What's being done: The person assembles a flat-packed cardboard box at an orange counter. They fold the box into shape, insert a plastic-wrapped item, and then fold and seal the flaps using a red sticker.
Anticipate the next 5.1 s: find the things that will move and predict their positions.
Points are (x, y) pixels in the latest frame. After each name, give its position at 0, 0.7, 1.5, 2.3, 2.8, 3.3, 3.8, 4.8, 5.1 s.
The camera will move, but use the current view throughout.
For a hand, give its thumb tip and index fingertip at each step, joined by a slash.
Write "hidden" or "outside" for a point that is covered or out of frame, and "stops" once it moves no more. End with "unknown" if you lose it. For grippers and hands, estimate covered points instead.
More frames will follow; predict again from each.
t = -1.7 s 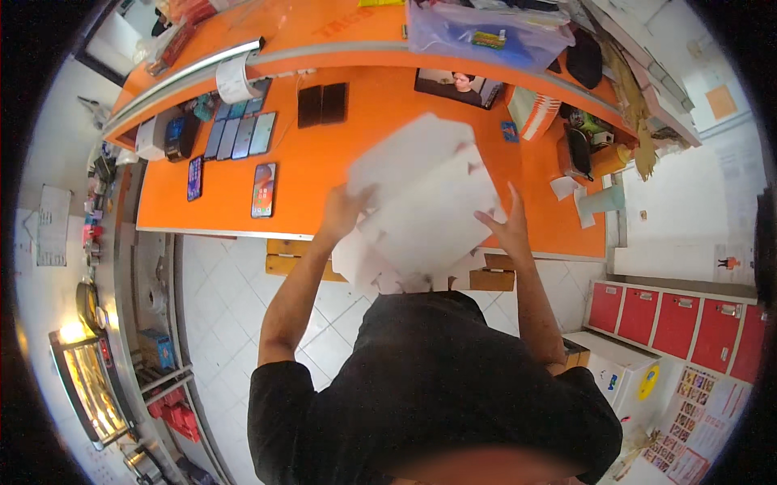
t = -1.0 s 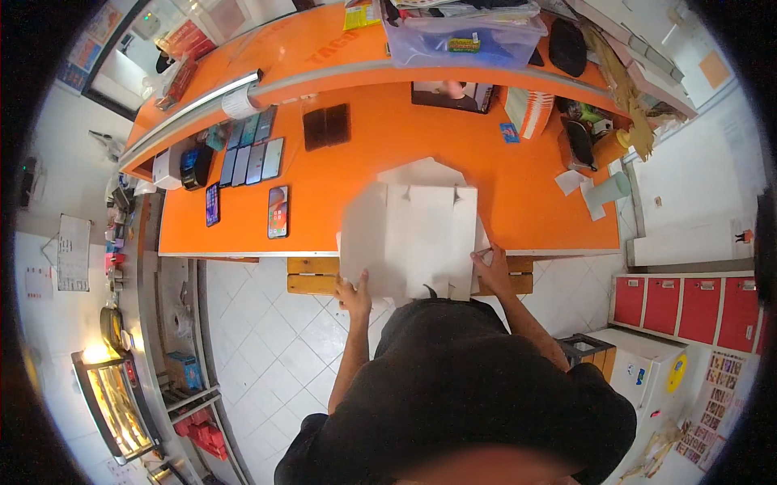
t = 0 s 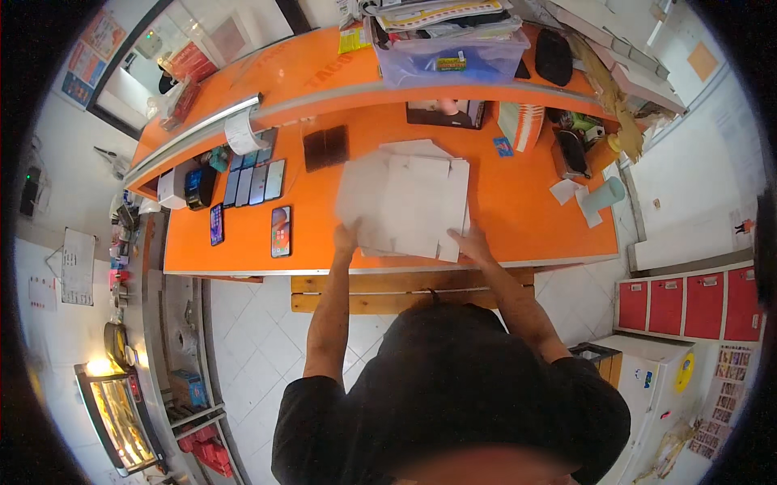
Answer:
red and cream cardboard food box: hidden (404, 201) (380, 218) (393, 225) (392, 235) (399, 236) (407, 235) (440, 236) (440, 235)
left hand: (360, 221)/(355, 220) (366, 223)/(336, 214) (385, 235)/(386, 215) (358, 240)/(387, 215) (366, 245)/(395, 216) (371, 245)/(400, 216) (383, 244)/(408, 221) (408, 239)/(445, 221) (408, 236)/(444, 221)
right hand: (450, 232)/(467, 222) (449, 213)/(455, 206) (458, 249)/(453, 224) (492, 248)/(481, 227) (469, 282)/(462, 246) (482, 284)/(473, 246) (463, 289)/(464, 256) (549, 363)/(553, 303) (529, 357)/(539, 308)

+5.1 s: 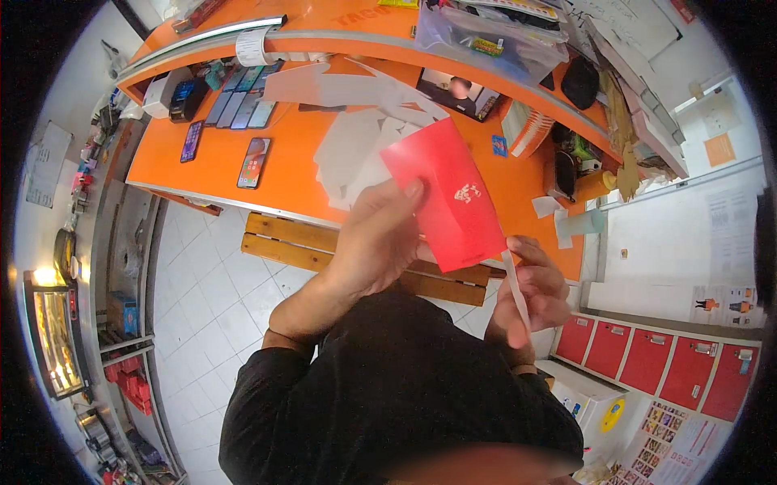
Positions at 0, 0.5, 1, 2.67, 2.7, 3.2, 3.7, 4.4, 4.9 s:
red and cream cardboard food box: (437, 188) (380, 181) (379, 174) (392, 203) (395, 205) (402, 244) (396, 222) (418, 223) (408, 230)
left hand: (402, 179)/(443, 176) (406, 223)/(437, 203) (413, 225)/(413, 208) (398, 230)/(404, 221) (399, 230)/(405, 219) (403, 231)/(406, 228) (397, 198)/(411, 200) (421, 207)/(417, 197) (423, 196)/(392, 164)
right hand: (496, 346)/(522, 295) (439, 255)/(463, 224) (428, 255)/(450, 209) (424, 236)/(432, 210) (425, 238)/(433, 212) (418, 224)/(419, 214) (396, 257)/(411, 209) (437, 217)/(445, 203) (433, 209)/(436, 195)

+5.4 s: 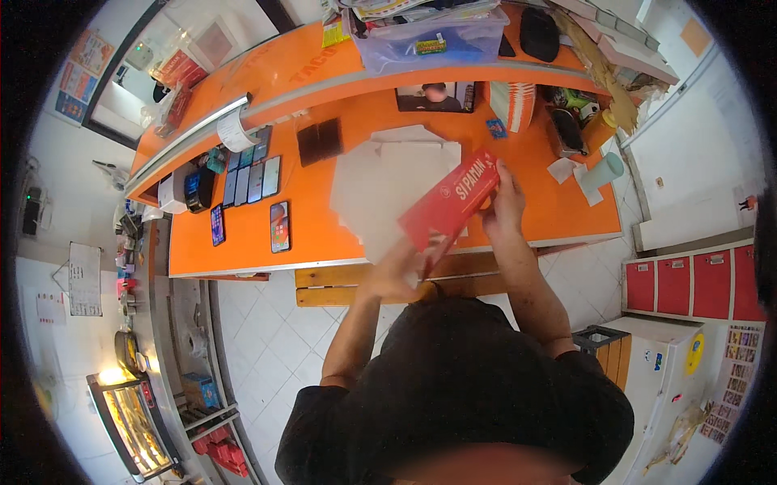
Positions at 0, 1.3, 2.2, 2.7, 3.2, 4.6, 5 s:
red and cream cardboard food box: (439, 209) (407, 206) (392, 189) (413, 199) (412, 206) (431, 278) (444, 287)
left hand: (430, 252)/(427, 221) (386, 189)/(397, 178) (419, 217)/(425, 197) (445, 233)/(441, 208) (443, 232)/(442, 213) (425, 281)/(432, 263) (395, 282)/(410, 266)
right hand: (502, 163)/(492, 164) (462, 234)/(457, 216) (438, 235)/(438, 210) (446, 233)/(441, 216) (438, 231)/(440, 222) (429, 267)/(429, 253) (459, 275)/(453, 261)

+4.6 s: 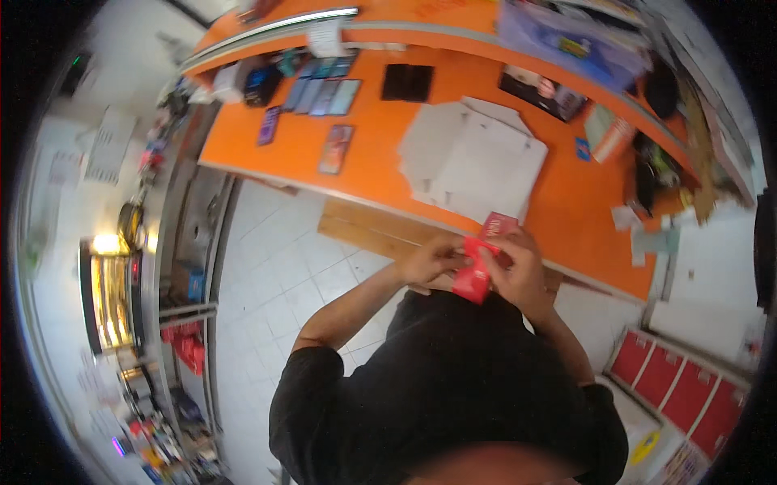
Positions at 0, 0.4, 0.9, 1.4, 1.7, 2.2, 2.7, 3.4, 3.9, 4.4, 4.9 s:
red and cream cardboard food box: (477, 264) (493, 276) (516, 266) (528, 268) (532, 274) (532, 277) (533, 281) (532, 292) (537, 280) (543, 259) (536, 249)
left hand: (468, 265)/(481, 250) (438, 253)/(457, 243) (466, 250)/(464, 230) (462, 236)/(467, 217) (462, 236)/(467, 212) (488, 290)/(483, 239) (496, 296)/(498, 246) (502, 299)/(522, 254) (504, 284)/(516, 235) (508, 246)/(523, 229) (510, 239)/(518, 228)
right hand: (483, 255)/(488, 241) (506, 274)/(503, 258) (538, 260)/(548, 240) (560, 272)/(548, 258) (540, 307)/(541, 280) (538, 306)/(543, 301) (538, 303)/(545, 305) (523, 307)/(520, 296) (524, 287)/(519, 278) (529, 264)/(526, 252) (517, 275)/(520, 266)

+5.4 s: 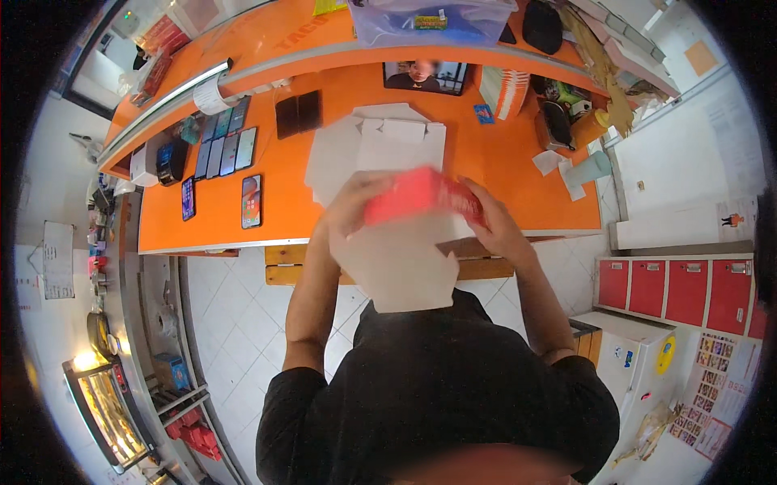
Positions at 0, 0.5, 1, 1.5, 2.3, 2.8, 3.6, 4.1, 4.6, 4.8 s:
red and cream cardboard food box: (410, 230) (490, 200) (492, 192) (500, 195) stops
red and cream cardboard food box: hidden (373, 171) (372, 167) (351, 160) (334, 173) (338, 179) (359, 244) (343, 245) (353, 248) (353, 231)
left hand: (390, 179)/(408, 174) (320, 177)/(302, 171) (310, 172)/(306, 175) (264, 181)/(263, 177) (329, 182)/(341, 165) (354, 205)/(366, 183) (386, 238)/(392, 215) (380, 244)/(387, 222) (374, 240)/(384, 218) (378, 226)/(383, 207)
right hand: (467, 217)/(465, 177) (519, 200)/(521, 174) (488, 192)/(492, 170) (429, 153)/(435, 144) (426, 200)/(421, 180) (411, 220)/(405, 204) (409, 237)/(409, 218) (411, 248)/(409, 230) (410, 246)/(407, 229) (404, 240)/(399, 222)

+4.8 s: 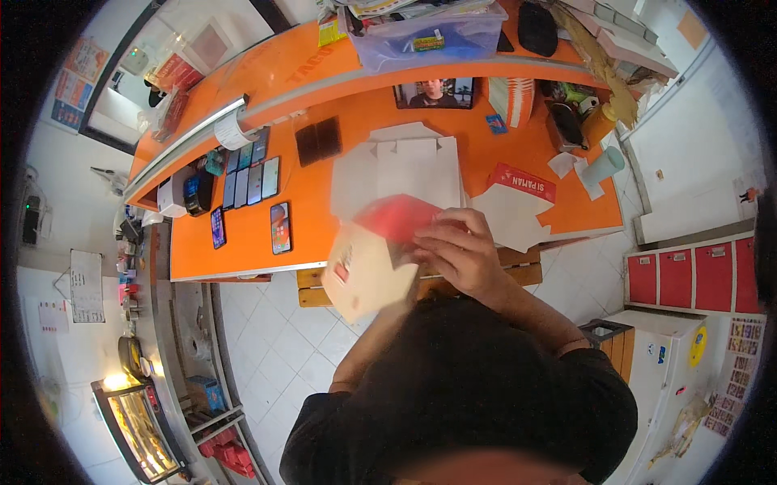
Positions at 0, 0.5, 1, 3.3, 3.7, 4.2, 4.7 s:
red and cream cardboard food box: (379, 249) (396, 250) (419, 217) (424, 249) (420, 242) (441, 223) (430, 281)
left hand: (402, 242)/(405, 224) (416, 248)/(419, 242) (403, 227)/(408, 206) (399, 241)/(429, 220) (392, 223)/(436, 220) (443, 304)/(445, 253) (413, 272)/(410, 248)
right hand: (427, 254)/(420, 237) (427, 244)/(427, 229) (431, 261)/(436, 230) (433, 304)/(451, 256) (432, 286)/(427, 257) (493, 166)/(487, 163) (432, 255)/(429, 237)

